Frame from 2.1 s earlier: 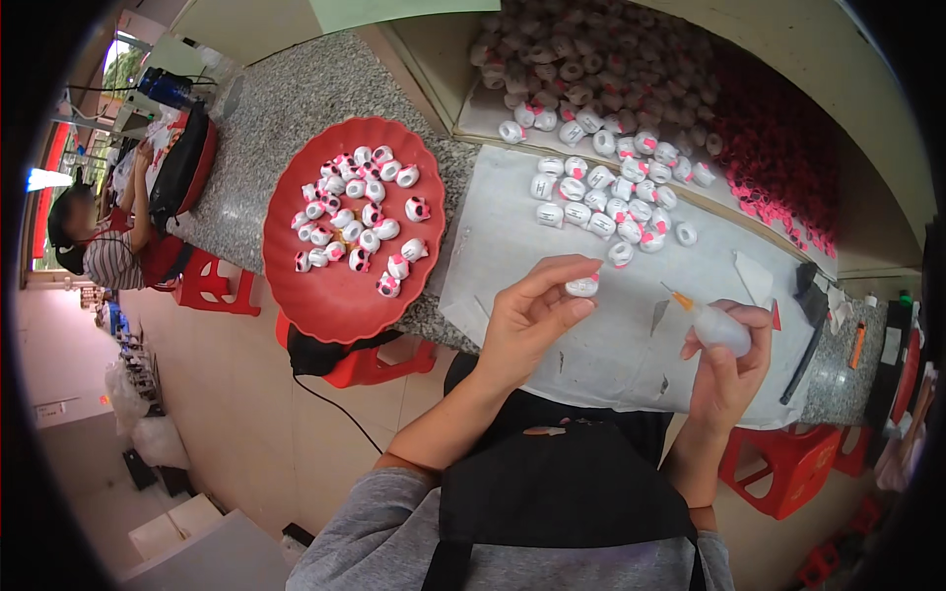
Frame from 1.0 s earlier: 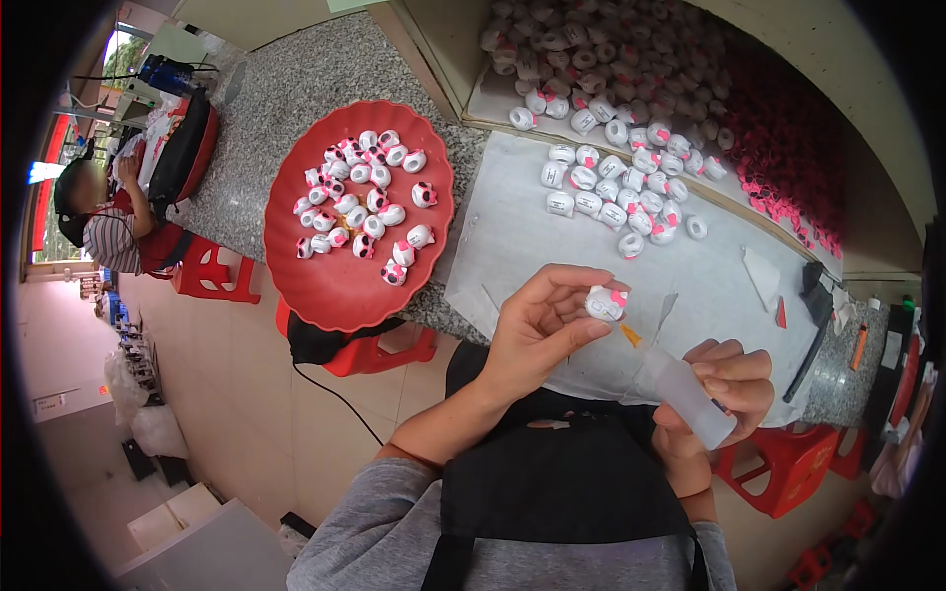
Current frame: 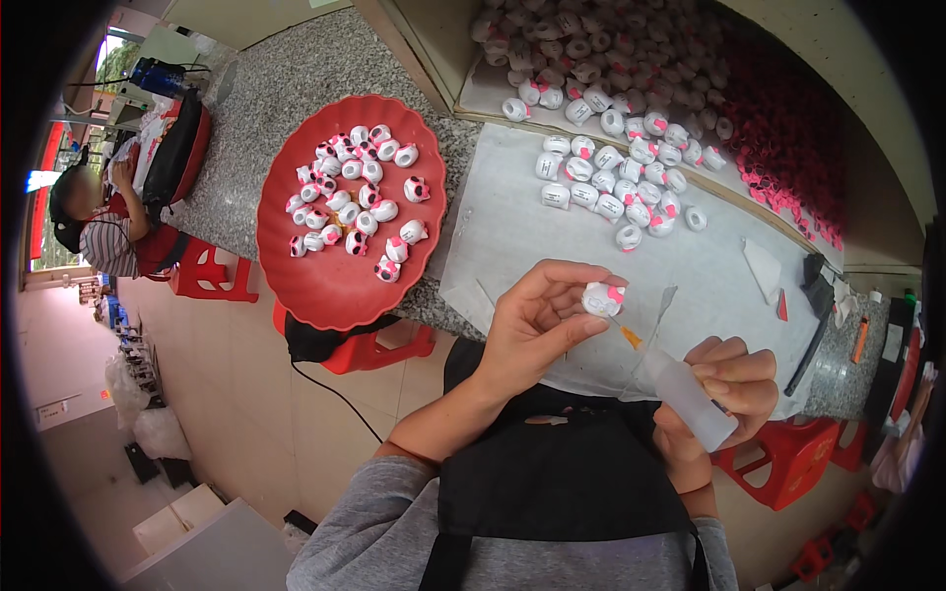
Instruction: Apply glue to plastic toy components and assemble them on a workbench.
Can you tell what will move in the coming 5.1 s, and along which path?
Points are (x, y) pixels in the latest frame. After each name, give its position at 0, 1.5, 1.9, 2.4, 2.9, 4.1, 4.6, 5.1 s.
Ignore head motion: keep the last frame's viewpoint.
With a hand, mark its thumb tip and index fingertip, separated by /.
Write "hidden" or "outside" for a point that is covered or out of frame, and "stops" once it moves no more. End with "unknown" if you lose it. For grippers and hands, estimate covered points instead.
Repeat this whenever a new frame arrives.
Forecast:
translucent glue bottle with orange nozzle: (689, 399) (691, 397) (686, 397) (675, 403) (768, 345) (761, 228) (690, 297) (684, 327)
white toy cat head with pink bow: (603, 298) (605, 302) (604, 305) (604, 303) (564, 280) (600, 296) (607, 309) (605, 303)
tiny pink toy sunglasses: hidden hidden hidden hidden hidden (724, 224) (639, 291) (614, 327)
left hand: (601, 325)/(599, 275) (603, 328)/(601, 278) (603, 331)/(604, 281) (601, 331)/(606, 286) (570, 306)/(560, 259) (603, 319)/(597, 267) (609, 336)/(604, 284) (599, 326)/(602, 283)
right hand: (650, 419)/(713, 390) (656, 410)/(717, 389) (646, 415)/(710, 386) (623, 420)/(694, 393) (749, 346)/(788, 340) (717, 232)/(726, 221) (643, 295)/(650, 288) (629, 332)/(642, 319)

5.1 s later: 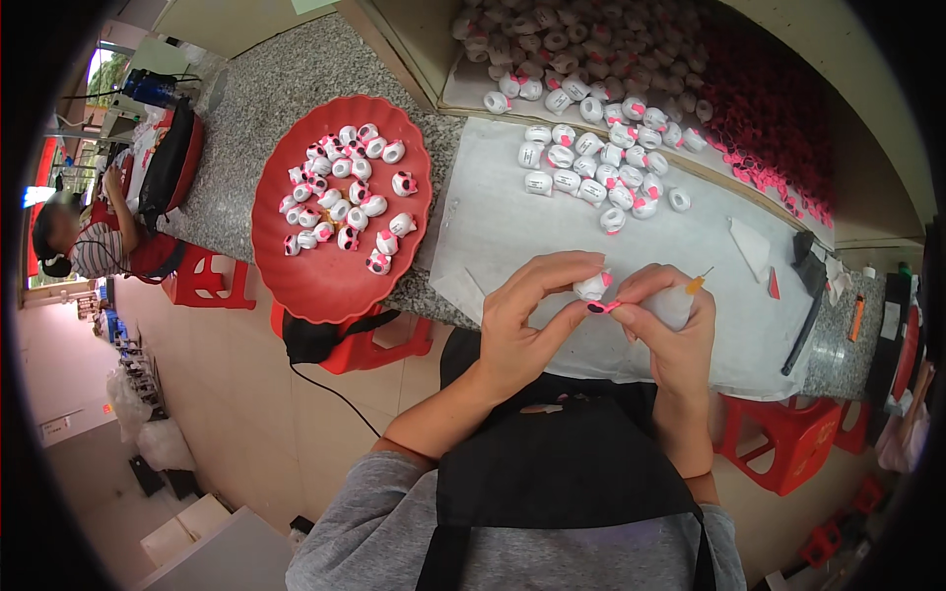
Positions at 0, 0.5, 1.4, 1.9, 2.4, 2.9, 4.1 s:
translucent glue bottle with orange nozzle: (673, 304) (661, 308) (655, 305) (653, 304) (620, 306) (696, 308) (705, 380)
white toy cat head with pink bow: (593, 285) (598, 292) (605, 299) (605, 297) (508, 279) (380, 223) (380, 223)
white toy cat head with pink bow: (612, 220) (612, 220) (612, 220) (612, 220) (612, 220) (616, 221) (601, 278)
tiny pink toy sunglasses: (602, 307) (597, 303) (606, 310) (604, 309) (509, 298) hidden hidden
left hand: (587, 307)/(587, 264) (594, 317)/(596, 277) (593, 317)/(603, 287) (591, 317)/(598, 280) (514, 300)/(510, 281) (620, 233)/(617, 211) (602, 308)/(595, 252)
right hand: (617, 312)/(629, 299) (612, 315)/(630, 285) (604, 318)/(609, 280) (603, 320)/(609, 277) (576, 324)/(574, 262) (699, 309)/(699, 285) (662, 413)/(728, 369)

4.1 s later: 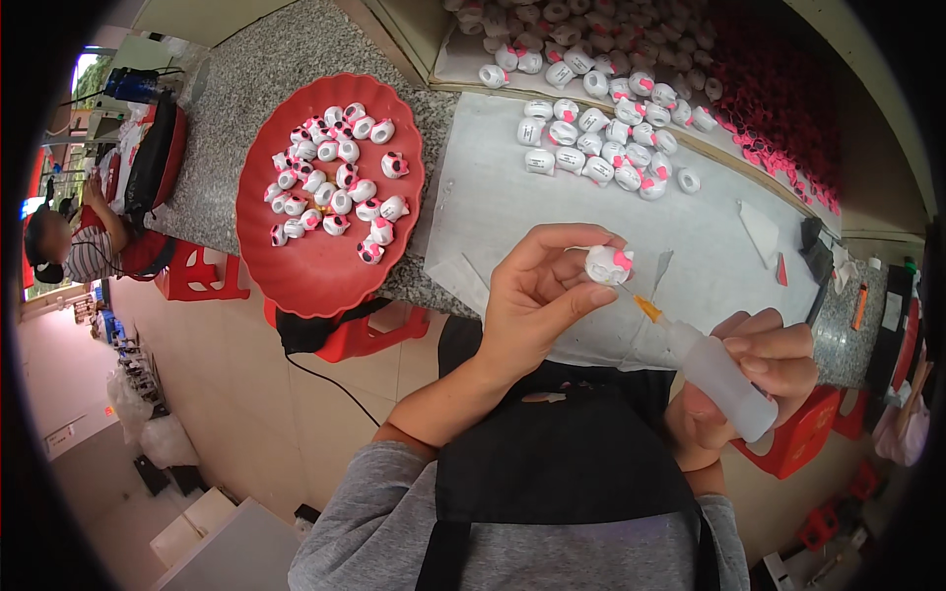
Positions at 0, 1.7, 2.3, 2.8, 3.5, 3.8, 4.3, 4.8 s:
translucent glue bottle with orange nozzle: (721, 380) (708, 383) (707, 385) (741, 360) (742, 126) (750, 228) (718, 288) (705, 287)
white toy cat head with pink bow: (608, 264) (617, 281) (618, 278) (605, 261) (567, 231) (592, 239) (609, 257) (607, 252)
tiny pink toy sunglasses: hidden hidden hidden hidden hidden (699, 212) (650, 279) (632, 282)
left hand: (609, 297)/(601, 237) (620, 311)/(618, 259) (620, 311)/(621, 259) (613, 299)/(606, 245) (572, 260)/(555, 205) (595, 268)/(581, 214) (609, 287)/(598, 232) (609, 287)/(597, 229)
right hand: (676, 414)/(745, 367) (663, 410)/(733, 374) (659, 412)/(729, 370) (718, 379)/(768, 347) (737, 131)/(746, 116) (714, 222)/(714, 217) (668, 285)/(676, 270) (647, 292)/(662, 277)

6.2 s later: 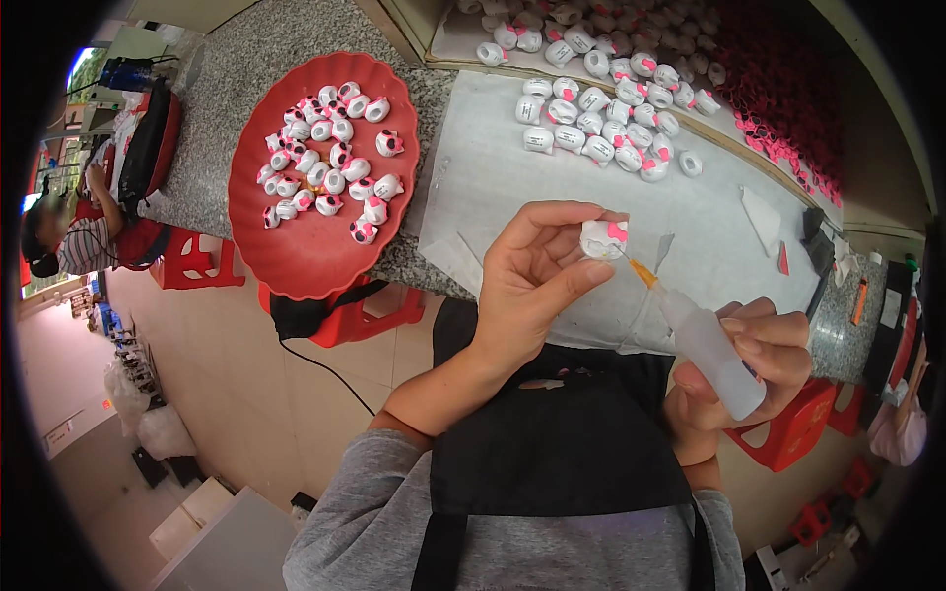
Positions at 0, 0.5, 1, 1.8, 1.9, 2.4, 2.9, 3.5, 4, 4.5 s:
translucent glue bottle with orange nozzle: (712, 355) (755, 344) (722, 280) (695, 256) (701, 270) (713, 339) (706, 332) (671, 239) (719, 246) (702, 273)
white toy cat head with pink bow: hidden (601, 234) (598, 236) (595, 227) (592, 224) (586, 227) (584, 224) (605, 237) (603, 235) (626, 254)
tiny pink toy sunglasses: hidden hidden hidden hidden hidden hidden hidden hidden (654, 214) (626, 269)
right hand: (664, 384)/(738, 346) (706, 368)/(780, 333) (692, 286)/(728, 257) (687, 261)/(697, 225) (697, 283)/(711, 239) (675, 353)/(727, 322) (656, 350)/(724, 313) (633, 237)/(632, 234) (665, 227)/(671, 230) (645, 269)/(655, 261)

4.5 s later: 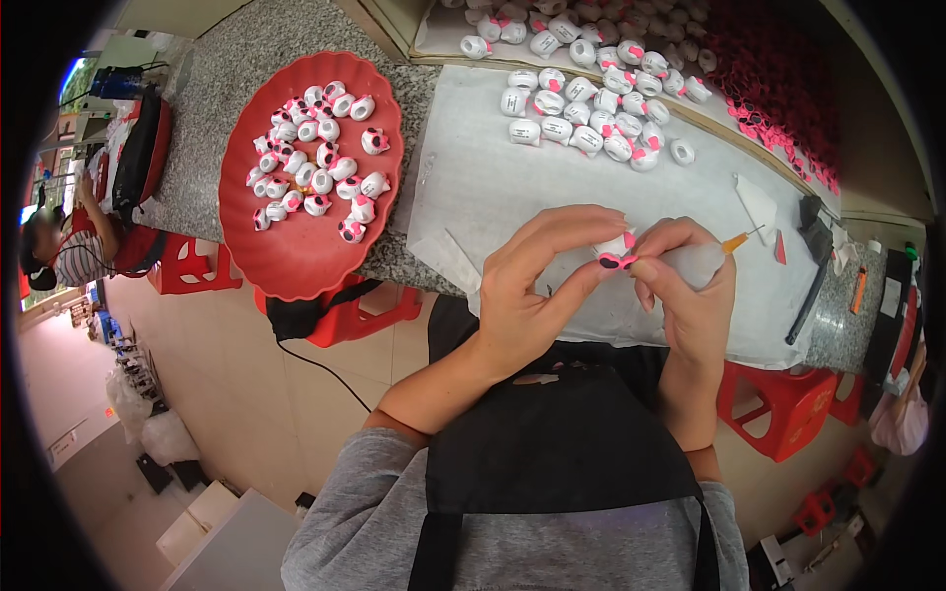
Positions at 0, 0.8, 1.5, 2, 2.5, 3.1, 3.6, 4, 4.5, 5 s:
translucent glue bottle with orange nozzle: (695, 264) (686, 290) (687, 290) (687, 285) (682, 289) (624, 352) (710, 303) (749, 284) (769, 229) (752, 328)
white toy cat head with pink bow: (613, 247) (623, 282) (623, 283) (628, 270) (619, 284) (417, 266) (265, 233) stops
white toy cat head with pink bow: (681, 151) (681, 151) (681, 151) (681, 151) (681, 151) (681, 151) (681, 151) (684, 163) (577, 183) (609, 212)
tiny pink toy sunglasses: (616, 262) (620, 296) (620, 297) (627, 286) hidden hidden hidden hidden hidden hidden
left hand: (603, 274)/(608, 230) (606, 304)/(615, 263) (606, 304)/(612, 267) (611, 292)/(613, 252) (610, 312)/(607, 268) (404, 295)/(397, 268) (559, 158)/(571, 145) (676, 182)/(702, 157) (580, 210)/(590, 156) (605, 245)/(597, 178)
right hand: (636, 262)/(646, 253) (618, 307)/(630, 260) (619, 307)/(632, 262) (629, 289)/(632, 241) (620, 307)/(620, 254) (570, 353)/(577, 280) (710, 297)/(707, 254) (756, 294)/(753, 247) (769, 229)/(777, 208) (700, 365)/(781, 308)

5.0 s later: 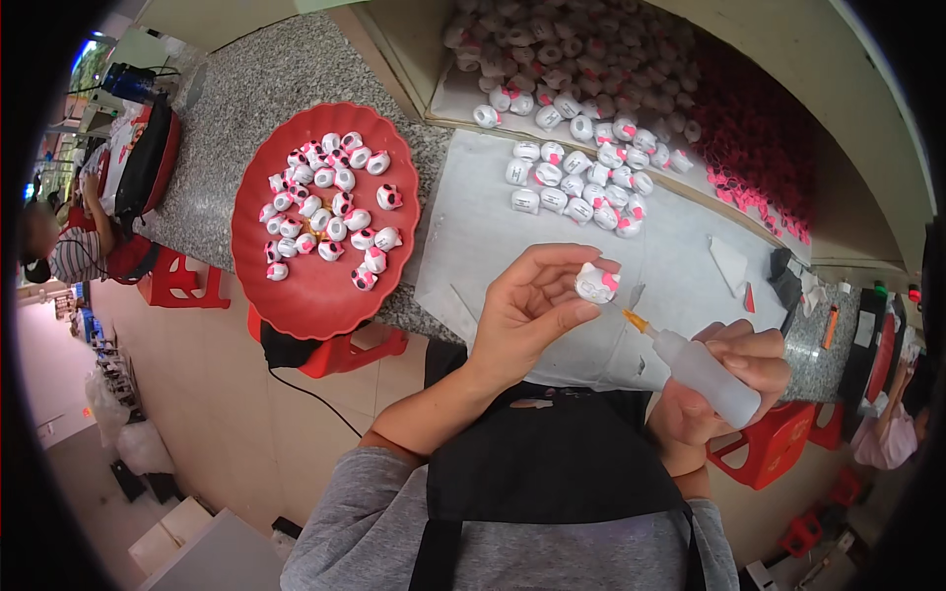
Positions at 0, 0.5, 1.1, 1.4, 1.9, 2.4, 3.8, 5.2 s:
translucent glue bottle with orange nozzle: (708, 378) (708, 390) (701, 395) (700, 398) (698, 402) (685, 404) (749, 171) (658, 334)
white toy cat head with pink bow: (597, 282) (610, 297) (606, 297) (610, 302) (613, 309) (608, 305) (564, 267) (610, 315)
tiny pink toy sunglasses: hidden hidden hidden hidden hidden hidden (715, 179) (607, 328)
left hand: (593, 310)/(588, 252) (610, 324)/(604, 266) (605, 325)/(600, 271) (607, 328)/(603, 275) (611, 338)/(611, 286) (604, 330)/(606, 287) (564, 291)/(551, 244) (596, 333)/(604, 289)
right hand: (665, 407)/(733, 362) (666, 415)/(729, 377) (666, 415)/(718, 387) (675, 407)/(725, 387) (672, 408)/(720, 389) (650, 425)/(704, 394) (727, 167)/(733, 160) (616, 339)/(641, 302)

